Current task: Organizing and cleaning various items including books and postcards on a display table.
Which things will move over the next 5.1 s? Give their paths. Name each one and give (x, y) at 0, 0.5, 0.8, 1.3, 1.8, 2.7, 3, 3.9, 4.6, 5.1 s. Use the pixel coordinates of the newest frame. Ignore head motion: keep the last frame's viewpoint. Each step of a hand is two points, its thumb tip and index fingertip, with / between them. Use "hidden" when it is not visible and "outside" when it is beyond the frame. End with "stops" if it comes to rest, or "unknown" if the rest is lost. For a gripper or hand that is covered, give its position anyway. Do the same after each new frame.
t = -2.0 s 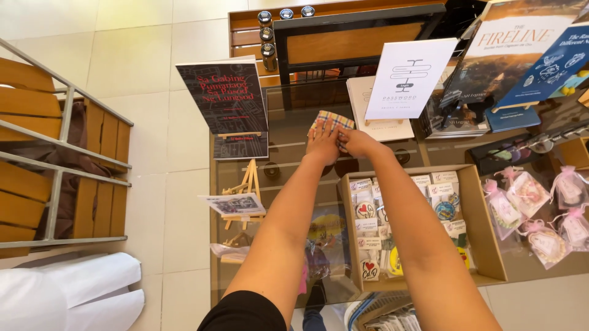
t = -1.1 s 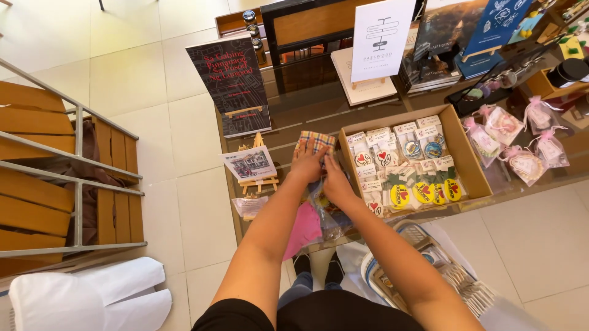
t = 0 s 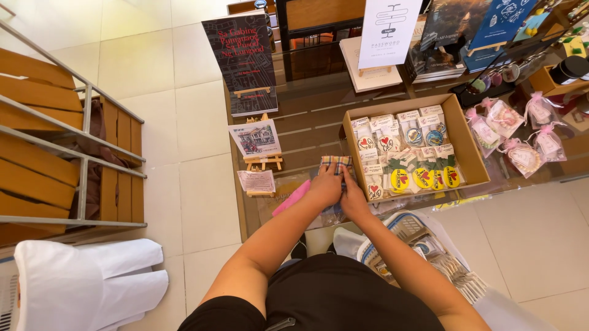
cardboard box of keychains: (413, 150) (413, 150) (413, 150) (413, 150) (413, 150) (427, 141) (426, 144) (422, 143) (431, 170) (440, 171)
left hand: (338, 186)/(342, 175) (345, 183)/(347, 171) (348, 187)/(346, 175) (343, 185)/(344, 170) (351, 165)/(350, 164) (379, 175)/(369, 156) (365, 164)/(363, 156) (383, 176)/(372, 157) (369, 175)/(370, 158) (384, 138)/(383, 132)
right hand: (346, 190)/(343, 165) (348, 186)/(347, 163) (350, 187)/(346, 165) (351, 191)/(349, 167) (385, 175)/(391, 150) (421, 186)/(428, 176) (411, 182)/(417, 172) (449, 173)/(456, 171) (494, 217)/(495, 216) (460, 223)/(460, 231)

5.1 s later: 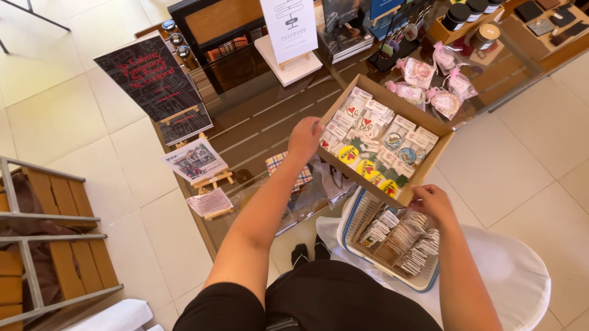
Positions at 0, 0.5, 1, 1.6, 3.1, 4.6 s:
folded plaid cloth: (287, 171) (287, 171) (292, 166) (286, 145) (270, 126) (287, 137)
cardboard box of keychains: (382, 143) (376, 123) (372, 116) stops
left hand: (321, 127)/(319, 122) (335, 140)/(332, 127) (296, 175)/(295, 159) (291, 158)/(291, 141) (275, 134)/(269, 123) (289, 149)/(289, 131)
right hand: (413, 185)/(416, 192) (383, 171)/(386, 178) (335, 179)/(337, 177) (304, 164)/(295, 148) (289, 148)/(278, 133) (306, 156)/(297, 141)

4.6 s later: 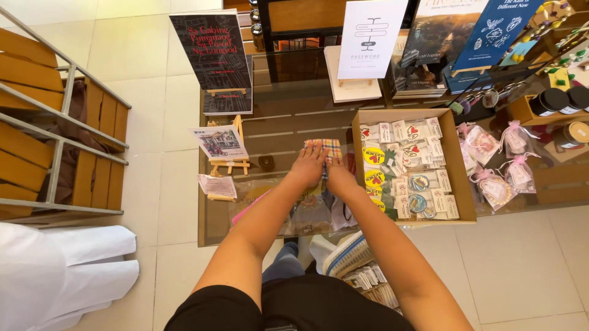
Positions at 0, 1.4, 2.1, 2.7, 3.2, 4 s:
folded plaid cloth: (321, 155) (328, 135) (328, 135) (328, 135) (328, 135) (334, 134)
white Password book stack with easel: (363, 58) (350, 48) (321, 54) (288, 58) (282, 57) (292, 55)
left hand: (319, 167)/(325, 149) (327, 96)/(323, 89) (306, 104)/(298, 98) (280, 106)/(269, 97) (274, 106)/(266, 96) (328, 148)/(334, 136)
right hand: (332, 179)/(329, 161) (370, 93)/(372, 85) (343, 99)/(344, 90) (315, 104)/(316, 95) (310, 102)/(312, 89) (343, 146)/(340, 133)

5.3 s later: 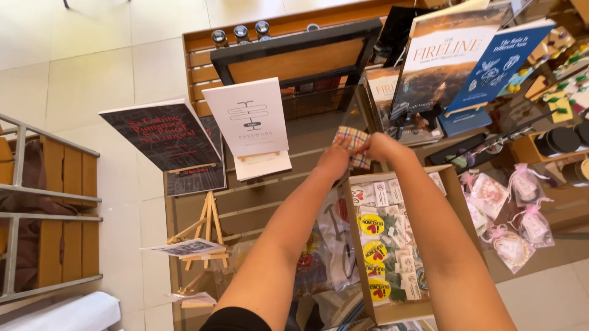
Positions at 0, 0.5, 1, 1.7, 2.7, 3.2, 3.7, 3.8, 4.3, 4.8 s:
folded plaid cloth: (352, 147) (322, 166) (310, 141) (326, 144) (308, 100) (343, 101) (354, 141) (353, 152) (329, 177) (328, 202)
left hand: (350, 162)/(356, 153) (319, 181)/(317, 167) (312, 157)/(309, 143) (325, 160)/(325, 148) (314, 112)/(308, 95) (347, 116)/(350, 99) (351, 156)/(362, 137) (346, 161)/(361, 147) (327, 191)/(336, 170) (324, 222)/(330, 197)
right hand: (364, 157)/(359, 153) (336, 164)/(331, 158) (328, 144)/(316, 143) (340, 149)/(330, 147) (330, 116)/(314, 103) (346, 128)/(346, 125) (374, 151)/(360, 151) (375, 156)/(363, 158) (346, 175)/(330, 161) (328, 221)/(329, 199)

